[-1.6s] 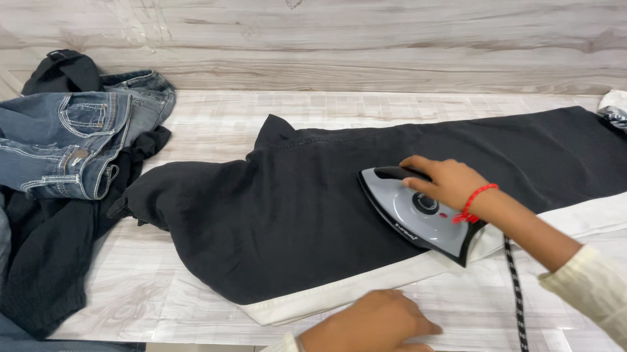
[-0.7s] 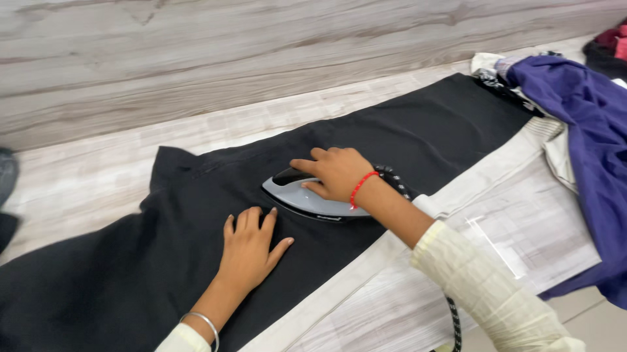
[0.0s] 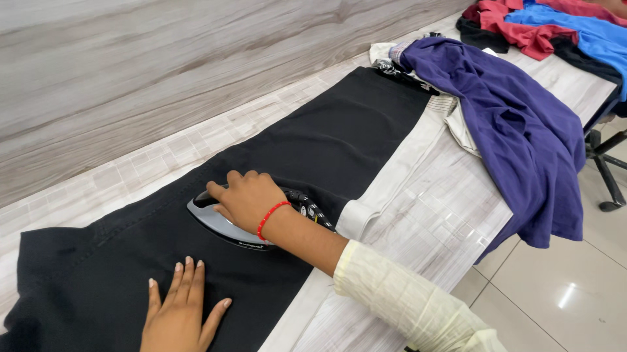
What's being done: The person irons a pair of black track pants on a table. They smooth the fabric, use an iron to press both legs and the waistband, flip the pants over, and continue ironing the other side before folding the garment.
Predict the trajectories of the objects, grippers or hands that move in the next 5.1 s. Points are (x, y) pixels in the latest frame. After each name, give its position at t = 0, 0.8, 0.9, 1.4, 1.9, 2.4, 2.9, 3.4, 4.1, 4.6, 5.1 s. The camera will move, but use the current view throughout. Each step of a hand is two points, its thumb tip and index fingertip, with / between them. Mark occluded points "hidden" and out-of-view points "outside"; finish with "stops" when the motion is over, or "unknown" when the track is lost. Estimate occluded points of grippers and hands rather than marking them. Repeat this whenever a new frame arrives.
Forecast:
grey and black electric iron: (240, 220) (251, 237) (251, 234) (246, 220) (252, 217) (261, 238) (252, 213) (247, 213) (187, 285) (186, 288) (194, 263)
black track pants with white stripe: (220, 225) (220, 225) (220, 225) (220, 225) (220, 225) (220, 225) (220, 225) (220, 225) (221, 234) (215, 245) (223, 247)
left hand: (227, 296)/(197, 259) (216, 283)/(204, 264) (216, 282)/(201, 262) (216, 275)/(190, 252) (225, 278)/(204, 249) (227, 282)/(194, 249) (277, 315)/(241, 269) (254, 311)/(234, 277) outside outside outside
right hand: (214, 213)/(208, 189) (234, 232)/(220, 211) (232, 230)/(219, 209) (225, 215)/(217, 195) (229, 209)/(224, 187) (245, 234)/(231, 211) (220, 200)/(213, 177) (220, 196)/(212, 173) (156, 290)/(134, 265) (158, 288)/(138, 265) (159, 253)/(153, 229)

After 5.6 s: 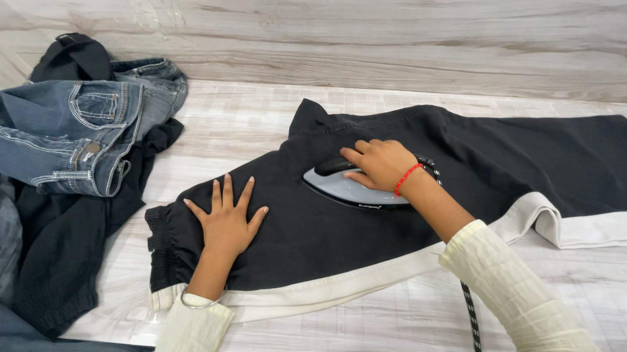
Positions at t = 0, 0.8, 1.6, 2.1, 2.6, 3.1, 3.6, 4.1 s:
grey and black electric iron: (360, 184) (333, 146) (390, 209) (318, 191) (269, 241) (357, 227) (465, 241) (600, 280)
black track pants with white stripe: (397, 200) (397, 200) (386, 191) (390, 185) (387, 190) (385, 196) (399, 197) (409, 196)
left hand: (266, 210)/(252, 180) (273, 210)/(257, 180) (190, 212)/(170, 192) (187, 213)/(165, 194) (184, 212)/(164, 192) (180, 218)/(163, 200) (392, 285)/(380, 230) (505, 229)/(521, 216)
right hand: (348, 171)/(349, 150) (318, 123)/(330, 110) (379, 201)/(379, 182) (292, 184)/(311, 171) (241, 231)/(264, 215) (331, 209)/(353, 199) (464, 229)/(485, 215) (611, 260)/outside

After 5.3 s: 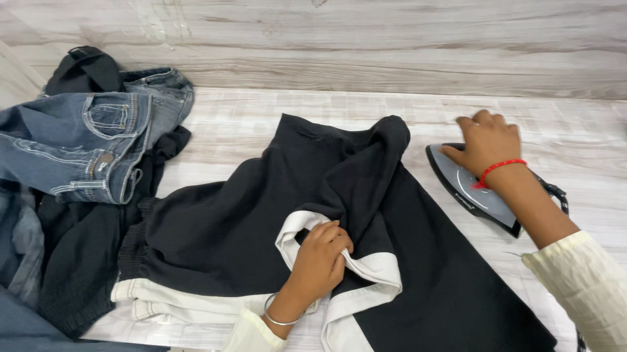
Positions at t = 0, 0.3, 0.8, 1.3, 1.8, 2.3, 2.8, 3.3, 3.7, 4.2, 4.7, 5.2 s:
grey and black electric iron: (477, 186) (491, 186) stops
black track pants with white stripe: (328, 215) (321, 213) (317, 219) (323, 228) (344, 237) (321, 234) (323, 239) outside outside outside outside outside
left hand: (339, 252)/(347, 249) (343, 297)/(343, 263) (331, 332)/(311, 302) (248, 268)/(252, 247) (327, 273)/(325, 280) (273, 278)/(277, 269) (237, 279)/(228, 261) (410, 130)/(411, 91) unknown
right hand: (431, 153)/(452, 129) (279, 276)/(242, 227) (274, 218)/(284, 214) (369, 284)/(366, 257) (373, 300)/(378, 254) (359, 340)/(363, 261) (390, 289)/(382, 249) outside unknown

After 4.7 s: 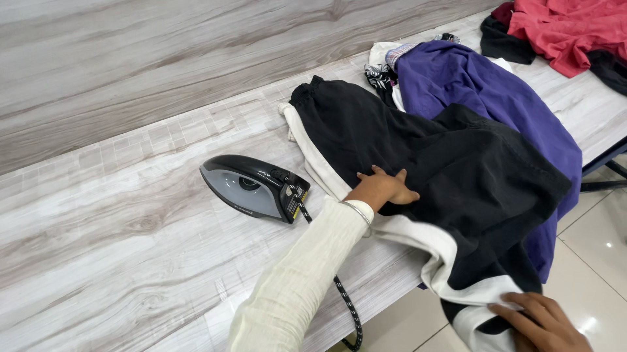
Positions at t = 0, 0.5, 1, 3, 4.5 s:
grey and black electric iron: (255, 187) (255, 187) (255, 187) (255, 187) (274, 188)
black track pants with white stripe: (451, 181) (450, 189) (435, 177) (480, 181) (439, 145)
left hand: (418, 202)/(398, 173) (376, 187)/(374, 176) (363, 102)/(364, 95) (400, 208)/(425, 155) (246, 202)/(250, 166)
right hand: (514, 326)/(493, 303) (389, 243)/(395, 228) (526, 147)/(512, 149) (615, 132)/(611, 121) (378, 165)/(374, 143)

